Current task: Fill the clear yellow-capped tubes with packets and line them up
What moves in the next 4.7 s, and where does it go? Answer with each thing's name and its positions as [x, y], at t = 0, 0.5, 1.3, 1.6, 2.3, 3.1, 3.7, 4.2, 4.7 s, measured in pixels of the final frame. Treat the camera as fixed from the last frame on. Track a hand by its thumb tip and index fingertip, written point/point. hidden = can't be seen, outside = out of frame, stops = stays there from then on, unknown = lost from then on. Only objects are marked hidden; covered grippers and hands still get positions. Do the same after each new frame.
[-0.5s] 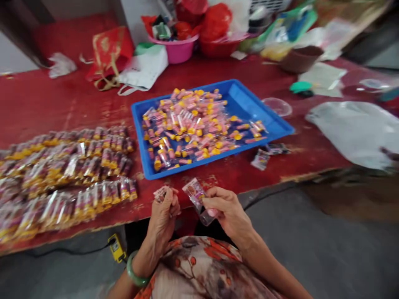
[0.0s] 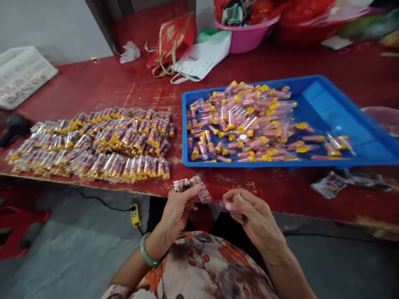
stack of printed plastic packets: [181, 185] [181, 189] [180, 196] [181, 197] [184, 203] [172, 202] [167, 207] [111, 200] [143, 198]
clear yellow-capped tube: [225, 205] [224, 211] [197, 195] [198, 195] [201, 198] [190, 196] [185, 200] [131, 172] hidden
printed pink plastic packet sleeve: [201, 189] [198, 192] [195, 190] [197, 190] [200, 194] [188, 193] [184, 198] [131, 169] hidden
left hand: [202, 185]/[191, 191] [198, 185]/[187, 193] [196, 197]/[190, 203] [198, 199]/[190, 204] [202, 205]/[195, 211] [189, 206]/[186, 207] [186, 211]/[187, 208] [120, 190]/[128, 188] [152, 195]/[153, 190]
right hand: [228, 197]/[224, 199] [221, 211]/[220, 206] [206, 208]/[202, 201] [208, 207]/[203, 200] [211, 209]/[205, 207] [199, 211]/[197, 199] [188, 195]/[190, 180] [128, 163]/[134, 161] [159, 150]/[164, 153]

